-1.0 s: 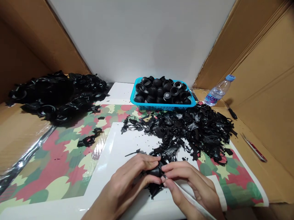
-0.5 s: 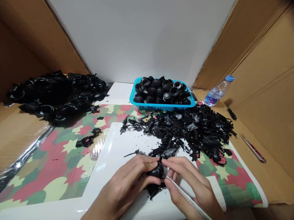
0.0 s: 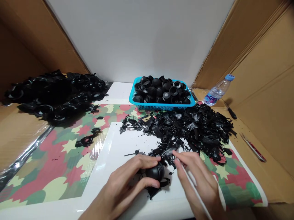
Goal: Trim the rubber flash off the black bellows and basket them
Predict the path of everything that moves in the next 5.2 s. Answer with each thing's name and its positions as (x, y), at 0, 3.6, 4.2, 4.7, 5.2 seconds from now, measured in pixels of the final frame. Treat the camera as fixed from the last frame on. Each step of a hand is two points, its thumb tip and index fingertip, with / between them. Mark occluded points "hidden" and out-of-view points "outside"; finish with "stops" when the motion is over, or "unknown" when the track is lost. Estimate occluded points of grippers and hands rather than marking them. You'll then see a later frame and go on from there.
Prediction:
white trimming tool: (194, 188) hidden hidden (185, 171) (168, 176)
black rubber bellows: hidden (147, 158) (150, 150) (147, 151) (151, 151)
left hand: (151, 180)/(156, 168) (142, 87)/(142, 78) (148, 151)/(152, 142) (154, 168)/(154, 146) (151, 149)/(159, 145)

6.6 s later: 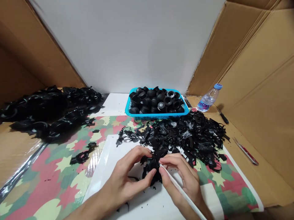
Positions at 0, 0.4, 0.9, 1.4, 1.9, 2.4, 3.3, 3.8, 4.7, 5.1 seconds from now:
white trimming tool: (183, 193) (185, 189) (185, 182) (188, 180) (177, 189) (178, 196) (180, 194) stops
black rubber bellows: (152, 164) (152, 164) (146, 162) (142, 163) (145, 168) (146, 170) (147, 168) (147, 168) (149, 169) (150, 167)
left hand: (150, 167)/(151, 160) (148, 167)/(151, 159) (148, 166)/(148, 155) (140, 164)/(150, 160) (144, 172)/(147, 164) (147, 173)/(151, 166) (147, 171)/(150, 164) (149, 169)/(150, 166) (151, 172)/(153, 166) (151, 170)/(153, 164)
right hand: (165, 168)/(161, 164) (163, 164)/(157, 154) (173, 155)/(167, 147) (172, 156)/(166, 156) (163, 168)/(161, 165) (159, 174)/(155, 173) (160, 171)/(153, 166) (160, 167)/(153, 163) (163, 172)/(153, 165) (163, 169)/(155, 166)

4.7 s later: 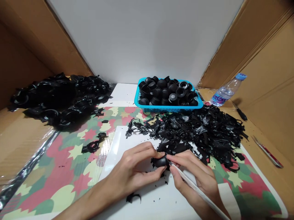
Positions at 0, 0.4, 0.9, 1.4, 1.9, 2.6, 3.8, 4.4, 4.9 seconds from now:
white trimming tool: (199, 191) (196, 189) (198, 184) (201, 191) (198, 191) (195, 184) (199, 189) (214, 183) (201, 189)
black rubber bellows: (160, 162) (160, 160) (163, 159) (162, 160) (161, 160) (162, 158) stops
left hand: (162, 165)/(165, 160) (162, 163)/(165, 157) (164, 161)/(167, 158) (162, 161)/(164, 161) (163, 163)/(165, 160) (161, 161)/(165, 157) (162, 161)/(166, 155) (160, 161)/(168, 153) (160, 158)/(166, 153)
right hand: (175, 166)/(166, 159) (175, 163)/(167, 160) (178, 154)/(171, 150) (177, 164)/(173, 166) (176, 164)/(168, 161) (178, 158)/(171, 151) (175, 162)/(168, 159) (187, 150)/(182, 146) (175, 163)/(175, 167)

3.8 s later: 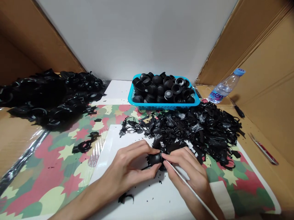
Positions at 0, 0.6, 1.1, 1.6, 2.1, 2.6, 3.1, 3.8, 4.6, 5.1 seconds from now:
white trimming tool: (192, 190) (208, 184) (195, 191) (196, 188) (186, 186) (186, 190) (182, 195) (202, 191) (192, 203) (172, 183)
black rubber bellows: (155, 159) (156, 156) (155, 157) (155, 157) (155, 156) (153, 157) (150, 162) (150, 153) (150, 156) (149, 157)
left hand: (156, 161)/(160, 156) (154, 161)/(162, 153) (153, 159)/(159, 154) (155, 160)/(160, 154) (155, 158)/(160, 156) (153, 159)/(157, 157) (152, 162)/(155, 161) (151, 158)/(155, 148) (159, 165)/(147, 140) (158, 163)/(154, 152)
right hand: (169, 162)/(162, 160) (182, 150)/(176, 146) (169, 164)/(168, 168) (169, 161)/(164, 154) (171, 157)/(166, 156) (173, 157)/(167, 158) (173, 158)/(169, 164) (181, 161)/(172, 165) (178, 150)/(165, 137) (155, 157)/(146, 153)

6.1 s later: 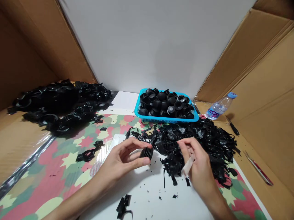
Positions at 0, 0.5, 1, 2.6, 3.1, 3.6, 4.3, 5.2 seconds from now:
white trimming tool: (188, 166) (187, 186) (193, 181) (194, 198) (183, 192) (192, 191) (203, 189) (189, 180)
black rubber bellows: (146, 154) (146, 155) (138, 158) (187, 166) (178, 164) (163, 157) (164, 157) (165, 154)
left hand: (150, 158)/(144, 151) (143, 142)/(156, 151) (135, 141)/(146, 160) unknown
right hand: (183, 143)/(181, 146) (176, 155)/(174, 143) (180, 153)/(178, 144) (177, 168)/(190, 152) (170, 166)/(179, 150) unknown

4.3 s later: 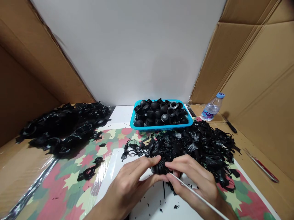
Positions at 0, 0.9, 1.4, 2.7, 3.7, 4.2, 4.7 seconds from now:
white trimming tool: (198, 196) (185, 188) (204, 177) (204, 194) (212, 202) (213, 188) (209, 190)
black rubber bellows: (159, 167) (160, 164) (157, 157) (168, 168) (168, 177) (168, 175) (163, 172)
left hand: (165, 178)/(161, 161) (161, 171)/(161, 159) (161, 162)/(161, 150) (167, 172)/(168, 162) (175, 185)/(171, 174) (171, 183)/(174, 173) (166, 178)/(168, 170)
right hand: (172, 175)/(165, 168) (173, 171)/(164, 165) (187, 149)/(179, 147) (176, 170)/(175, 166) (174, 172)/(172, 175) (192, 150)/(189, 156) (184, 160)/(180, 161)

